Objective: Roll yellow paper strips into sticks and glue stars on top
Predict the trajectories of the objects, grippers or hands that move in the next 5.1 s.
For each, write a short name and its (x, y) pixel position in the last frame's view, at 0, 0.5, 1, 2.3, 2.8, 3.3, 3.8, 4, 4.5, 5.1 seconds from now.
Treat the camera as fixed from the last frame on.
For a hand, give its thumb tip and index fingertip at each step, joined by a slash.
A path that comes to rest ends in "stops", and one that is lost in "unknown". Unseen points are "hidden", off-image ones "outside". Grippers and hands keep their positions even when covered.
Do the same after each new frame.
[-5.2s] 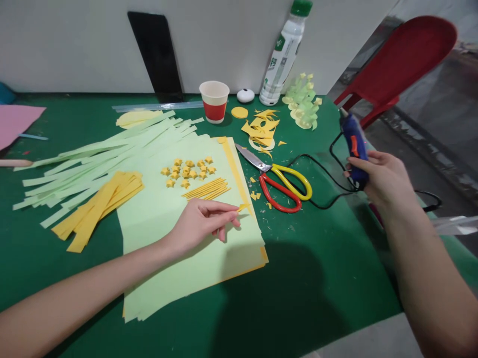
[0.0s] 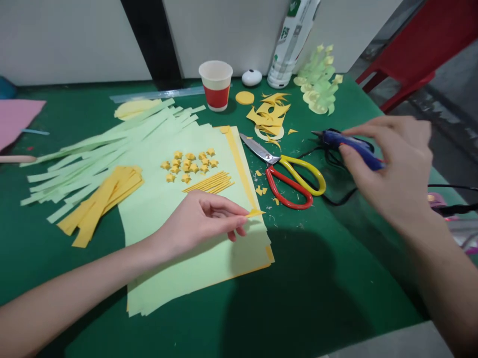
blue hot glue gun: (360, 152) (403, 136) stops
rolled yellow paper stick: (240, 217) (250, 215) (250, 220) (259, 228) (259, 226) (262, 228) (252, 192) (245, 183) (248, 174) (253, 184)
left hand: (248, 221)/(253, 225) (254, 226)/(268, 232) (249, 227)/(272, 226) (249, 229)/(243, 244) (245, 225)/(246, 242) (255, 221)/(251, 235) (246, 188)/(240, 206) (245, 179)/(241, 198) (242, 164)/(231, 200) (251, 174)/(241, 204)
right hand: (336, 148)/(342, 141) (272, 226)/(267, 215) (277, 230)/(271, 225) (265, 228)/(267, 227) (265, 224)/(268, 231) (267, 229)/(265, 234) (270, 196)/(256, 200) (271, 203)/(258, 190) (299, 202)/(282, 195) (323, 136)/(313, 155)

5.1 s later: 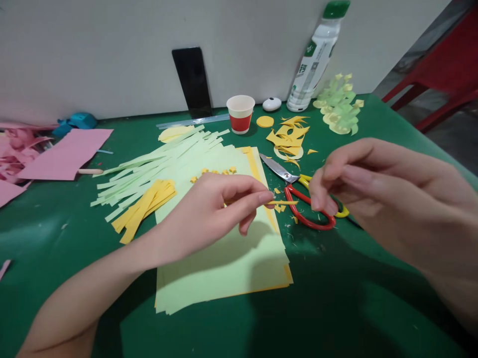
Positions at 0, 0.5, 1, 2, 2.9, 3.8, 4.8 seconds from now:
rolled yellow paper stick: (273, 203) (282, 207) (286, 209) (284, 206) (276, 199) (278, 204) (279, 203)
left hand: (272, 195)/(262, 219) (274, 206)/(271, 215) (280, 209)/(274, 216) (275, 206)/(272, 213) (272, 196)/(266, 211) (269, 199)/(267, 213) (271, 201)/(265, 217)
right hand: (333, 169)/(323, 184) (303, 203)/(296, 200) (319, 214)/(313, 215) (307, 214)/(288, 220) (339, 162)/(329, 165) (310, 153)/(304, 150) (310, 149)/(303, 165)

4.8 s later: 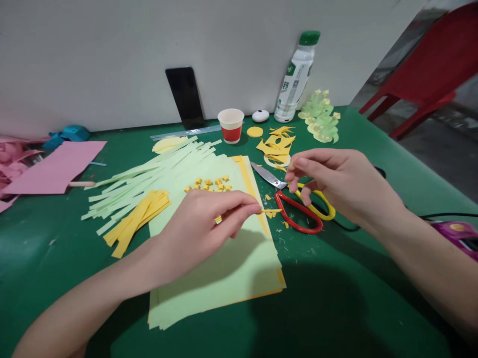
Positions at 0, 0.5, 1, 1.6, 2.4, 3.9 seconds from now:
rolled yellow paper stick: (264, 211) (264, 211) (264, 210) (265, 211) (266, 211) (250, 214)
left hand: (257, 209)/(253, 224) (254, 208)/(254, 222) (255, 207)/(253, 224) (256, 209)/(253, 224) (256, 208)/(259, 220) (246, 203)/(239, 222)
right hand: (290, 161)/(287, 174) (284, 168)/(282, 172) (285, 162)/(282, 169) (302, 151)/(313, 172) (271, 197)/(299, 210) (273, 215)/(267, 220)

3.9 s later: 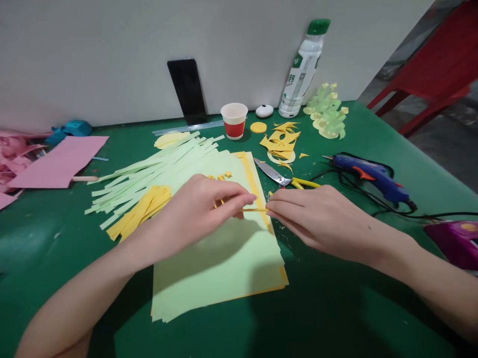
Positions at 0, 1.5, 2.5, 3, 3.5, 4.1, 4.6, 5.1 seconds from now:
rolled yellow paper stick: (253, 210) (225, 215) (225, 217) (225, 217) hidden hidden hidden hidden
yellow paper strip: hidden hidden (187, 214) (263, 233) (297, 220) (301, 240) (310, 245) (314, 253)
yellow paper strip: hidden hidden (150, 228) (148, 239) stops
right hand: (278, 212)/(271, 217) (246, 207)/(248, 211) (236, 213)/(233, 211) (245, 211)/(250, 223) (279, 193)/(283, 214) (285, 196)/(308, 232) (281, 200)/(296, 231) (279, 198)/(308, 229)

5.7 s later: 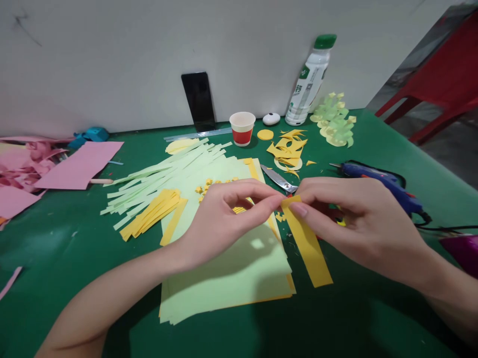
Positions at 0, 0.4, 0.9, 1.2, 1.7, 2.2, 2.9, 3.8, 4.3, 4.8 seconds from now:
yellow paper strip: (309, 244) (306, 239) (296, 228) (297, 229) (294, 232) (294, 231) (273, 241) (274, 229) (271, 238) (269, 246)
left hand: (283, 199)/(290, 214) (283, 204)/(284, 211) (283, 202)/(291, 208) (283, 206)/(288, 213) (287, 212)/(281, 218) (283, 208)/(284, 217) (279, 225)/(269, 228) (285, 235)/(262, 238) (285, 217)/(290, 227) (285, 222)/(283, 229)
right hand: (290, 201)/(315, 228) (292, 204)/(306, 227) (291, 203)/(292, 219) (291, 202)/(290, 217) (291, 213)/(288, 224) (287, 210)/(292, 227) (278, 227)/(278, 229) (282, 227)/(281, 235) (283, 207)/(285, 215) (282, 213)/(283, 218)

